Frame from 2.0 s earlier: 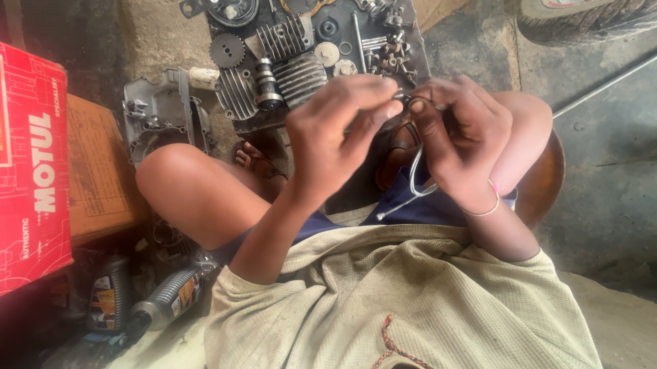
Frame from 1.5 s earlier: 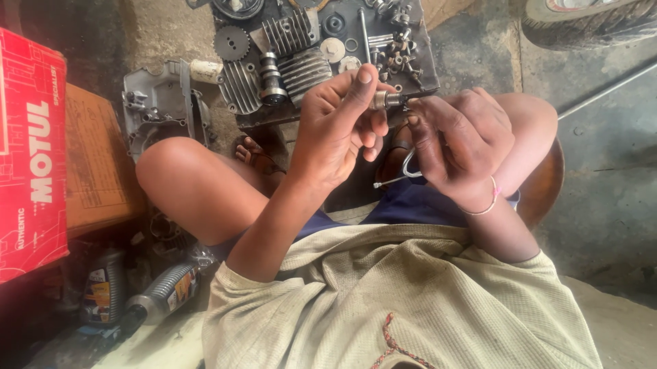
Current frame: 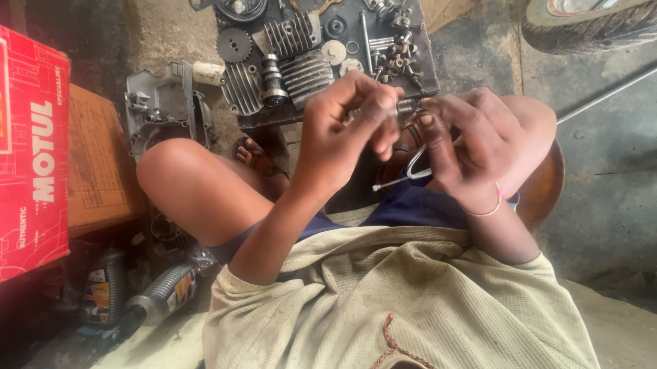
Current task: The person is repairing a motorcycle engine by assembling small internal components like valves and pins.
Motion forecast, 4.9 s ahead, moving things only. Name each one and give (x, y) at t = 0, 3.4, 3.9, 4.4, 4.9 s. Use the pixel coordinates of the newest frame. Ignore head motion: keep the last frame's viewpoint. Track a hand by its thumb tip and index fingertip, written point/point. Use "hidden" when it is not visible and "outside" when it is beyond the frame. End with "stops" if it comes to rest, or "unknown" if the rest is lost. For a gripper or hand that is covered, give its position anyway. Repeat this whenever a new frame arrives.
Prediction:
spark plug: (398, 107) hidden (370, 101) (394, 91) (393, 94)
coiled steel cable: (414, 166) (420, 174) (420, 153) (427, 156) (431, 160)
right hand: (432, 113)/(437, 100) (405, 121)/(410, 97) (437, 113)/(433, 99) (436, 102)/(442, 90) (436, 105)/(441, 94)

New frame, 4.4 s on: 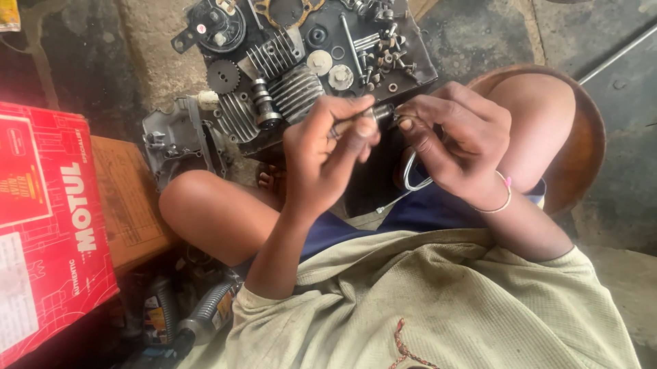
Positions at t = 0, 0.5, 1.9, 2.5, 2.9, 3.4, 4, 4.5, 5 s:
spark plug: (361, 119) (361, 122) (378, 119) (374, 118) (361, 128) (372, 123) (365, 123) (370, 129) (366, 124)
coiled steel cable: (410, 172) (413, 175) (408, 174) (408, 176) (403, 175) (413, 178) (412, 180) (413, 181) (416, 185)
left hand: (370, 120)/(365, 110) (377, 125)/(374, 117) (387, 127)/(369, 126) (389, 124)/(373, 132) (344, 110)/(365, 129) (389, 132)/(374, 126) (372, 122)/(372, 115) (362, 120)/(378, 129) (379, 131)/(374, 122)
right hand: (409, 117)/(412, 106) (409, 120)/(412, 109) (408, 122)/(412, 110) (411, 119)/(413, 108) (405, 130)/(404, 117) (415, 125)/(415, 111) (418, 135)/(415, 117) stops

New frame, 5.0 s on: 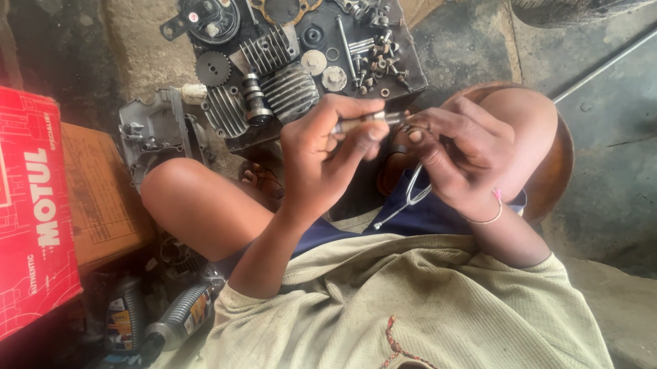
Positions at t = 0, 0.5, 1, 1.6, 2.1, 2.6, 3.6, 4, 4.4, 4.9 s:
spark plug: (368, 121) (362, 121) (354, 124) (362, 120) (359, 118) (381, 118) (371, 128) (367, 129) (336, 165) hidden
coiled steel cable: (413, 184) (410, 184) (406, 187) (410, 185) (406, 183) (422, 190) (424, 195) (436, 199) (436, 203) (433, 209)
left hand: (380, 128)/(375, 120) (379, 129)/(375, 116) (370, 122)/(368, 115) (384, 130)/(373, 112) (377, 127)/(365, 113) (388, 125)/(373, 123) (368, 131)/(374, 120) (355, 123)/(375, 117) (391, 156)/(358, 163) (385, 155)/(395, 141)
right hand: (417, 132)/(417, 118) (415, 134)/(415, 120) (409, 138)/(411, 123) (411, 130)/(415, 118) (411, 130)/(413, 115) (413, 131)/(413, 127) (415, 138)/(415, 129) (421, 139)/(423, 134) (419, 144)/(421, 135) (414, 154)/(412, 146)

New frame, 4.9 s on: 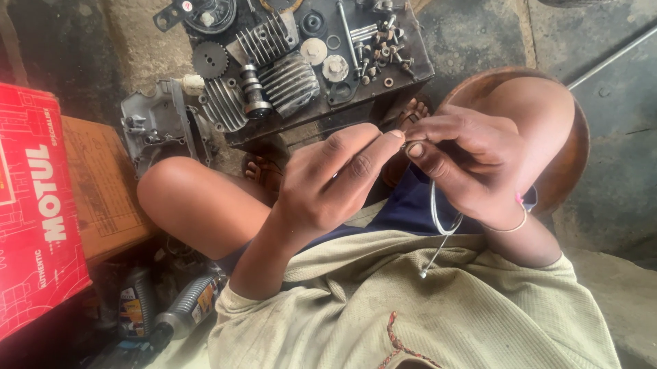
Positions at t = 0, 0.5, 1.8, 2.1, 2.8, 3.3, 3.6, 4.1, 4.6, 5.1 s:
coiled steel cable: (435, 203) hidden (402, 186) (408, 107) (406, 137) (388, 95) (354, 88) (386, 103) (411, 149) (378, 144)
left hand: (385, 146)/(393, 132) (353, 152)/(365, 138) unknown
right hand: (416, 145)/(413, 137) (406, 176)/(401, 156) (375, 169)/(359, 173) (369, 169)/(362, 163) (386, 152)/(386, 143) (396, 128)/(387, 120) (395, 67)/(365, 74) (439, 61)/(437, 62) (369, 142)/(357, 146) (374, 121)/(369, 109)

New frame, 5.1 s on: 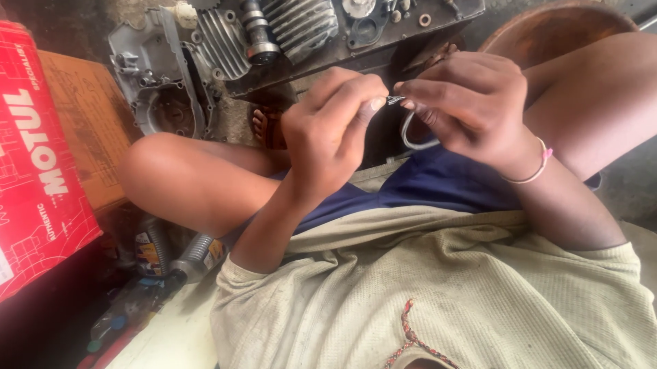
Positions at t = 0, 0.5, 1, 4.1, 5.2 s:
spark plug: hidden (339, 139) (358, 119) (382, 89) (394, 80)
coiled steel cable: (411, 131) (411, 122) (434, 139) (499, 118) (443, 141)
left hand: (378, 90)/(380, 87) (380, 108)/(387, 101) (350, 104)/(343, 67) (386, 106)/(385, 84) (390, 87)/(403, 63)
right hand: (409, 100)/(404, 87) (426, 106)/(424, 94) (438, 90)/(443, 78) (501, 81)/(503, 71) (462, 118)/(462, 101)

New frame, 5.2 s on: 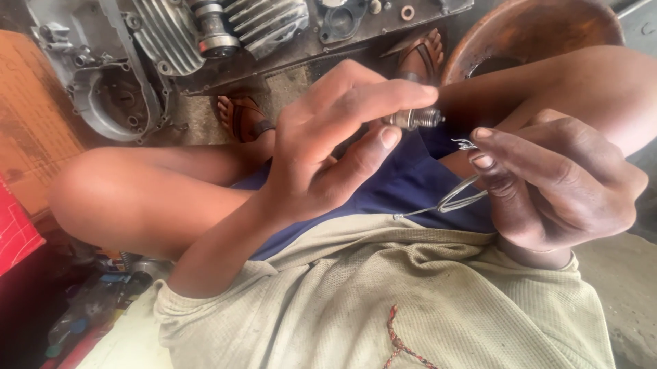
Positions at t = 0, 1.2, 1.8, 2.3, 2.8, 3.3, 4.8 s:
spark plug: (407, 119) (376, 87) (403, 122) (403, 127) (403, 132) (405, 142) (394, 150)
coiled steel cable: (462, 193) (452, 188) (451, 188) (463, 208) (457, 200) (454, 198) (484, 216)
left hand: (400, 128)/(420, 96) (376, 136)/(398, 66) (409, 140)/(418, 116) (411, 142)/(415, 116) (413, 144)/(414, 114) (415, 155)/(417, 118) (420, 158)/(425, 137)
right hand: (489, 165)/(491, 143) (476, 154)/(487, 140) (480, 152)/(482, 128) (487, 166)/(487, 143) (484, 164)/(479, 141) (478, 170)/(471, 140) (462, 143)/(469, 127)

